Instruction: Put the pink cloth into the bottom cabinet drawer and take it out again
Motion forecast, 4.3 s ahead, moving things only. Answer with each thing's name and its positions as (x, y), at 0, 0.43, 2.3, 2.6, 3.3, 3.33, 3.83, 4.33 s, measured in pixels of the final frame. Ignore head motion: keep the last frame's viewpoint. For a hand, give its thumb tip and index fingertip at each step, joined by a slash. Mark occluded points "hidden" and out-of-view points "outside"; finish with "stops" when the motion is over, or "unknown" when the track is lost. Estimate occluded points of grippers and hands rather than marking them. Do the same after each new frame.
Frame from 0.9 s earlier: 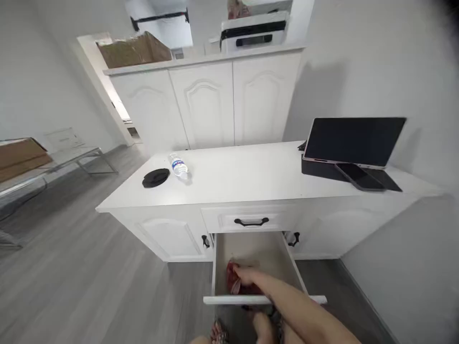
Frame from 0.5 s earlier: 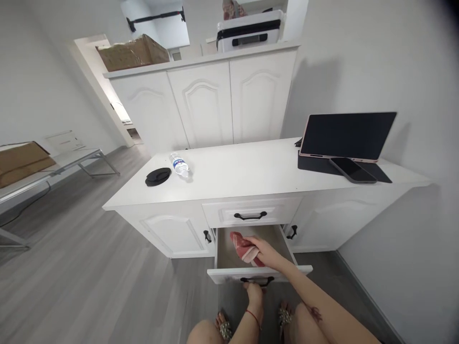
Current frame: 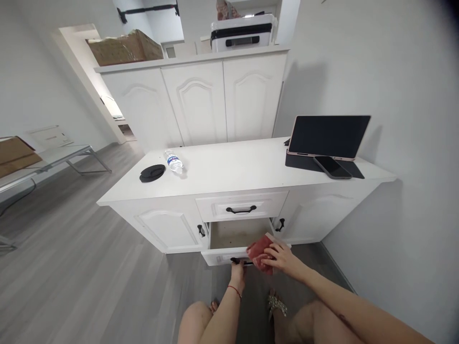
pink patterned cloth: (261, 252) (232, 250) (247, 263) (228, 265) (237, 257) (237, 256) (275, 250) (290, 247)
white drawer with black handle: hidden (247, 255) (246, 254) (246, 253) (246, 252) (247, 251) (245, 249) (243, 237)
right hand: (269, 259)/(261, 259) (232, 263)/(227, 261) (238, 259)/(237, 259) (224, 260)/(227, 266) unknown

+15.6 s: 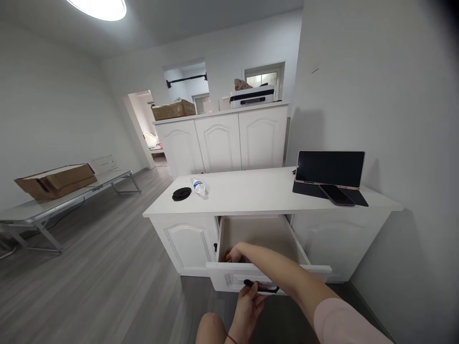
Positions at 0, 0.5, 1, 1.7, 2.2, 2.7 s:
pink patterned cloth: (228, 256) (235, 248) (231, 266) (303, 274) (291, 290) hidden
left hand: (259, 279)/(255, 288) (259, 278)/(252, 290) (253, 281)/(251, 277) (264, 288)/(254, 289) (259, 297)/(252, 293) (231, 316)/(227, 321)
right hand: (226, 262)/(226, 258) (233, 250)/(223, 241) (232, 287)/(223, 288) (304, 291)/(289, 280) (277, 293)/(274, 284) unknown

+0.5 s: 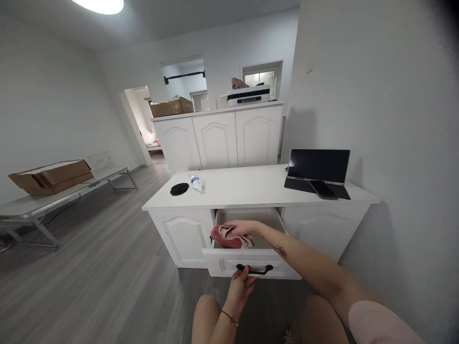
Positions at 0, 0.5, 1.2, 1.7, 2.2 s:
pink patterned cloth: (229, 237) (225, 253) (290, 260) (280, 275) hidden
left hand: (251, 264)/(244, 274) (245, 267)/(244, 263) (255, 272)/(246, 274) (250, 279)/(244, 277) (225, 298)/(221, 302)
right hand: (227, 239)/(218, 231) (225, 272)/(218, 272) (290, 274)/(278, 266) (267, 278)/(265, 270) unknown

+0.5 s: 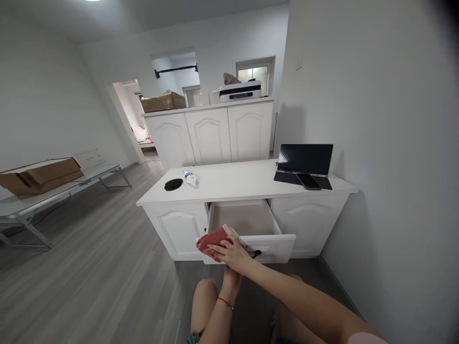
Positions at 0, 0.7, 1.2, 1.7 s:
pink patterned cloth: (217, 242) (277, 246) (268, 259) hidden
left hand: (236, 253)/(235, 250) (245, 258)/(237, 259) (240, 264)/(235, 262) (218, 282)/(214, 286)
right hand: (218, 258)/(211, 259) (277, 258)/(267, 251) (256, 263)/(255, 256) unknown

